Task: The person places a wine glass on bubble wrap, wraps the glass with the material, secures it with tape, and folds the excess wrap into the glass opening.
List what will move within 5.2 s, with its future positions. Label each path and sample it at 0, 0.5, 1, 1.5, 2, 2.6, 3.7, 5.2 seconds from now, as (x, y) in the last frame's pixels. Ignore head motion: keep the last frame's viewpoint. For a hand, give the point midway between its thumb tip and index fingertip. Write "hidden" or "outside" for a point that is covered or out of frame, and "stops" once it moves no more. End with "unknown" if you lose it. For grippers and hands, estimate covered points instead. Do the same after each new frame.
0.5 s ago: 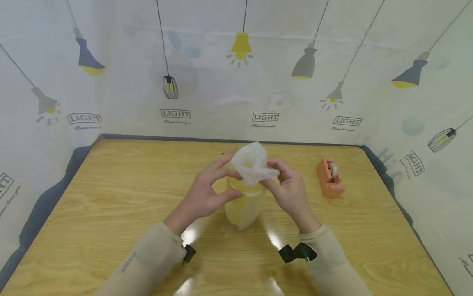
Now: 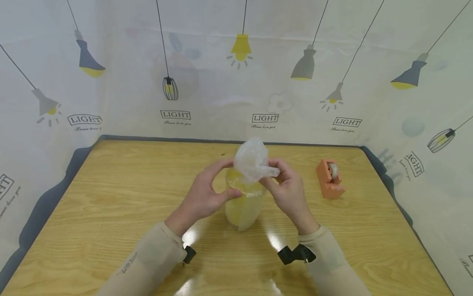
bubble-wrapped wine glass: (246, 188) (246, 191) (244, 193) (243, 192) (245, 193) (246, 194) (246, 196) (246, 199)
left hand: (242, 176) (244, 184) (244, 180) (242, 176) (242, 175) (242, 169) (242, 177) (247, 193)
right hand: (259, 170) (256, 176) (253, 174) (256, 176) (257, 179) (256, 181) (257, 175) (257, 185)

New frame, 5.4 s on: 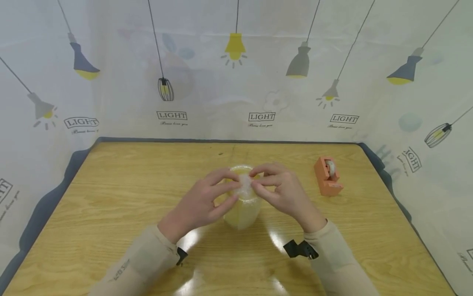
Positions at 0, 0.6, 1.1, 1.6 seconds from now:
left hand: (242, 188) (242, 195) (239, 200) (238, 199)

